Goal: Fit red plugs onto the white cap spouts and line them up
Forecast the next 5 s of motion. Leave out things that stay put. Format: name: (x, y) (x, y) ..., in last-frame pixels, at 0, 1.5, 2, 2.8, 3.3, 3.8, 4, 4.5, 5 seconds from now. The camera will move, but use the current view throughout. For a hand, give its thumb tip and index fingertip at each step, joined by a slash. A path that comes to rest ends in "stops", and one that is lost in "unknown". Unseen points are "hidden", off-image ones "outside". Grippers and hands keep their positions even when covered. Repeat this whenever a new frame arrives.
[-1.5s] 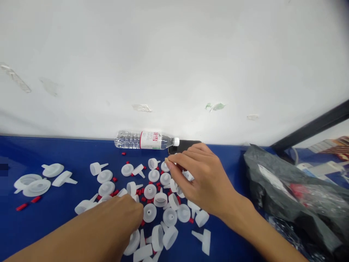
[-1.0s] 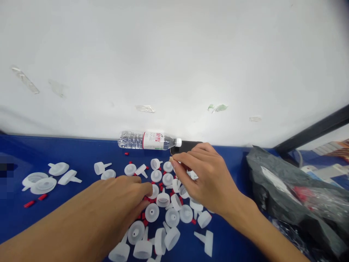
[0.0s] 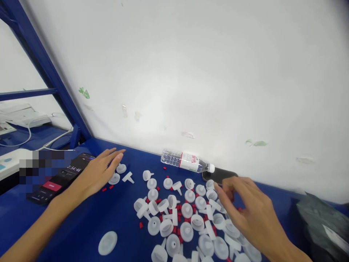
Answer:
left hand: (123, 156)/(125, 153) (129, 149)/(129, 159) (128, 147)/(129, 157) (132, 149)/(132, 156) (141, 162)/(136, 145) (134, 165)/(143, 157) (134, 164)/(140, 155) unknown
right hand: (218, 190)/(230, 201) (259, 200)/(279, 225) (261, 198)/(278, 222) (259, 200)/(261, 220) (256, 200)/(251, 186) (248, 201)/(253, 182) (248, 201)/(249, 183) (249, 200)/(246, 187) (246, 200)/(245, 186)

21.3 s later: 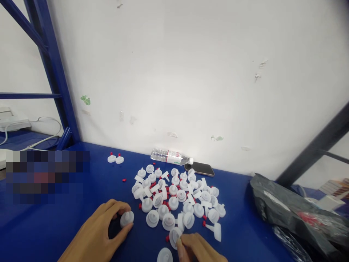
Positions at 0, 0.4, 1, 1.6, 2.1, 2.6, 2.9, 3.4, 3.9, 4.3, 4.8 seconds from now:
white spout cap: (127, 218) (127, 219) (124, 210) (124, 209) (132, 215) (134, 216) (133, 219) (133, 220) (134, 220) (133, 170) (124, 162)
small red plug: hidden hidden hidden hidden hidden (136, 209) (135, 210) (134, 213) (136, 213) (135, 165) (126, 156)
left hand: (131, 220)/(129, 214) (129, 219)/(131, 214) (125, 211)/(130, 203) (125, 210)/(130, 202) (133, 218)/(139, 207) (134, 222)/(139, 213) (133, 224)/(140, 215) (134, 226)/(139, 218) (129, 228)/(138, 216) (115, 227)/(136, 205) (116, 225)/(137, 210)

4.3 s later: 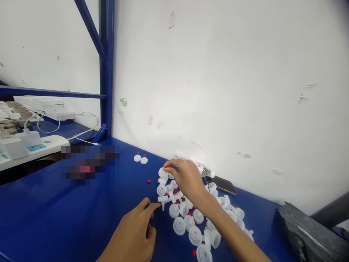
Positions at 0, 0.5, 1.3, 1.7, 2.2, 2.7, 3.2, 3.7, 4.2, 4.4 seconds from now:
white spout cap: (163, 173) (149, 163) stops
small red plug: (165, 168) (151, 157) stops
white spout cap: (163, 200) (163, 200) (163, 200) (160, 208) (161, 220) (161, 222) (163, 224) (164, 226) (161, 227) (160, 227)
small red plug: (194, 253) (194, 253) (194, 253) (194, 253) (195, 251) (187, 238) (179, 226) (176, 223) (166, 224) hidden
left hand: (145, 225)/(162, 209) (146, 224)/(163, 214) (146, 209)/(151, 201) (163, 211)/(164, 196) (163, 225)/(166, 218) (163, 226)/(167, 218) (163, 228)/(169, 219) (165, 228)/(170, 222) (162, 229)/(164, 231) (161, 230)/(163, 231)
right hand: (165, 169)/(163, 172) (148, 160)/(151, 154) (162, 199)/(161, 199) (167, 198)/(163, 206) (205, 250)/(200, 252) outside/(192, 247) (186, 225)/(183, 225) (179, 222)/(181, 225) (171, 223)/(171, 229) (170, 222)/(171, 226)

